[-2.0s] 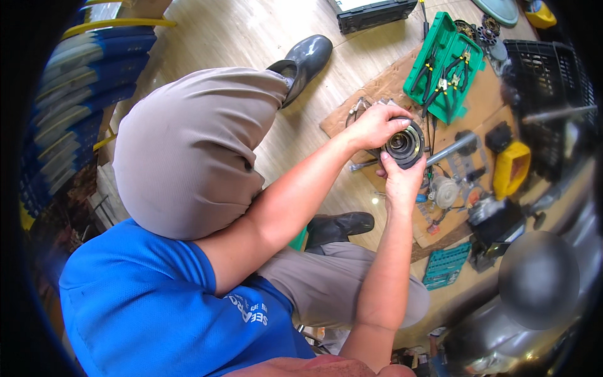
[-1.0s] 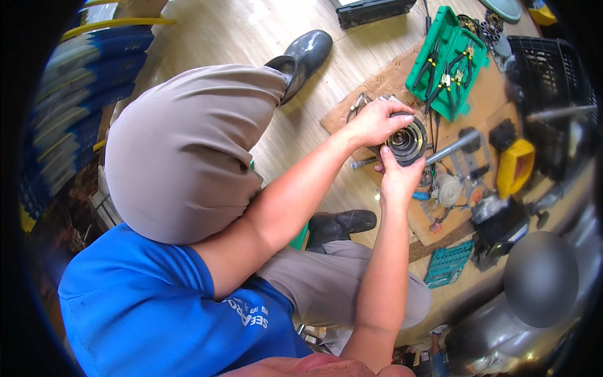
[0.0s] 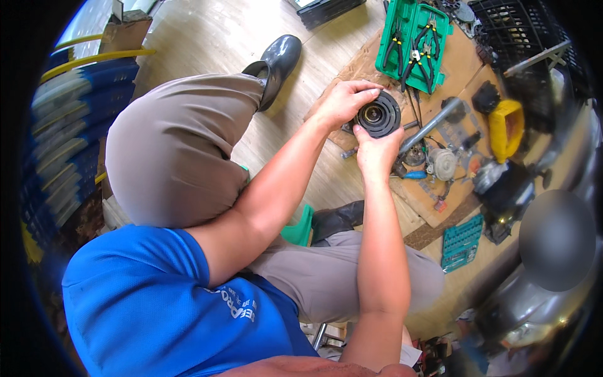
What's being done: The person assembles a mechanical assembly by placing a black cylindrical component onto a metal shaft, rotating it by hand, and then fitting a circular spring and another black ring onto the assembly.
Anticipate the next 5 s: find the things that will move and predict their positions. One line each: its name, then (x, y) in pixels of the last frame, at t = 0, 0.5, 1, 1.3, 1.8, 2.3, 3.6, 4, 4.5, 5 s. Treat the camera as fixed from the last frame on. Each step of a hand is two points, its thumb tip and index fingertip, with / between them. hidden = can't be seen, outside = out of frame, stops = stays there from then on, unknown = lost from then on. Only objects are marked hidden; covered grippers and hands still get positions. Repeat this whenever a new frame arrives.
black cylindrical pulley: (378, 114) (420, 106) (417, 102) (412, 98) (427, 103) (437, 108) (415, 96) (425, 109) (451, 349) (497, 370)
left hand: (377, 92)/(383, 91) (413, 84)/(419, 73) (406, 73)/(416, 68) (401, 68)/(411, 64) (401, 62)/(425, 63) (409, 66)/(436, 62) (394, 56)/(415, 52) (414, 59)/(436, 56) outside/(527, 362) unknown
right hand: (355, 126)/(391, 120) (405, 115)/(430, 106) (429, 111)/(434, 100) (429, 109)/(432, 97) (452, 118)/(453, 100) (466, 126)/(466, 109) (439, 112)/(440, 96) (442, 122)/(448, 105) (483, 348)/(531, 269) (496, 374)/(553, 309)

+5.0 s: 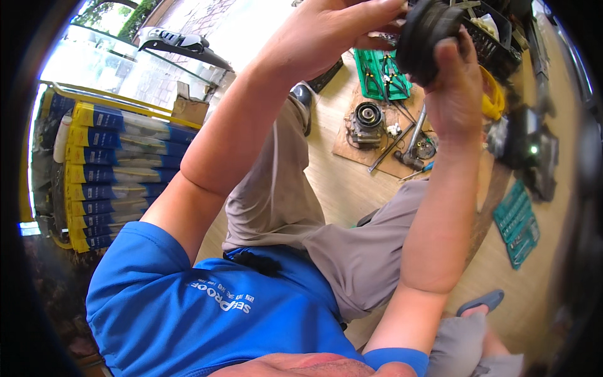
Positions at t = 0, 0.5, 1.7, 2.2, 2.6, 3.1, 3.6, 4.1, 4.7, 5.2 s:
black cylindrical pulley: (429, 40) (376, 56) (327, 86) (332, 87) (332, 85) (333, 89) (338, 85) (339, 90) (351, 86) (338, 90)
left hand: outside (350, 47)/(362, 45) (306, 54)/(346, 48) (313, 55)/(354, 50) (315, 55)/(352, 47) (316, 52)/(363, 50) (316, 54)/(361, 45) (320, 53)/(369, 50) (325, 57)/(367, 50) (321, 54)/(361, 51)
right hand: (447, 44)/(431, 18) (404, 42)/(409, 39) (414, 42)/(418, 38) (404, 49)/(409, 42) (402, 50)/(405, 44) (397, 51)/(402, 45) (394, 50)/(398, 45) (392, 52)/(397, 45) (397, 54)/(402, 47) (393, 53)/(395, 42)

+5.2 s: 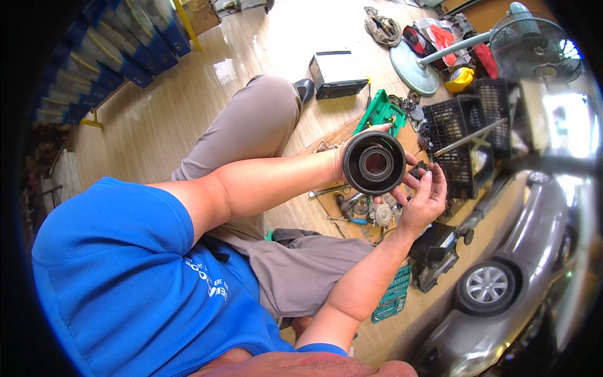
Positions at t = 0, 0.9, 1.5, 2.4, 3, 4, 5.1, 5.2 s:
black cylindrical pulley: (374, 163) (374, 166) (378, 163) (362, 164) (364, 181) (352, 165) stops
left hand: (387, 121)/(418, 163) (388, 126)/(415, 167) (386, 123)/(414, 161) (353, 146)/(361, 153) (357, 171)/(356, 166) (345, 161)/(340, 152) stops
right hand: (427, 175)/(434, 166) (425, 174)/(431, 166) (426, 176)/(432, 168) (385, 161)/(380, 158) (378, 177)/(373, 177) (361, 168)/(360, 165) stops

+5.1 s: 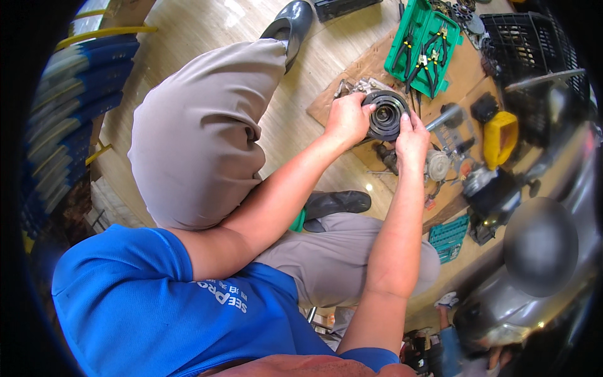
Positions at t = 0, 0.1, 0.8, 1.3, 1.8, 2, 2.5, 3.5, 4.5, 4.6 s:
right hand: (406, 114)/(404, 108) (405, 114)/(405, 108) (400, 111)/(403, 105) (399, 113)/(403, 109) (398, 111)/(402, 106) (400, 112)/(403, 106) (400, 111)/(404, 105) (402, 102)/(402, 102) stops

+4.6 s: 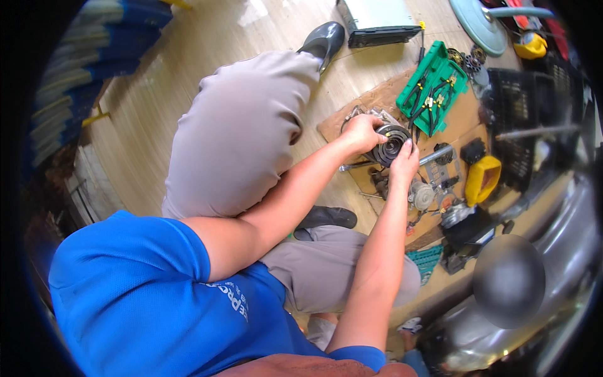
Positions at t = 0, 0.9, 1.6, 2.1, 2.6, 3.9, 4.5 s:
left hand: (385, 138)/(382, 126) (376, 125)/(378, 131) (386, 129)/(380, 126) (384, 127)/(383, 121) (381, 123)/(379, 120) (381, 132)/(371, 129) (383, 129)/(375, 121)
right hand: (407, 139)/(411, 140) (377, 143)/(418, 137) (366, 159)/(416, 140) (381, 154)/(407, 145) (401, 151)/(412, 140) (403, 146)/(406, 137) (404, 139)/(403, 137)

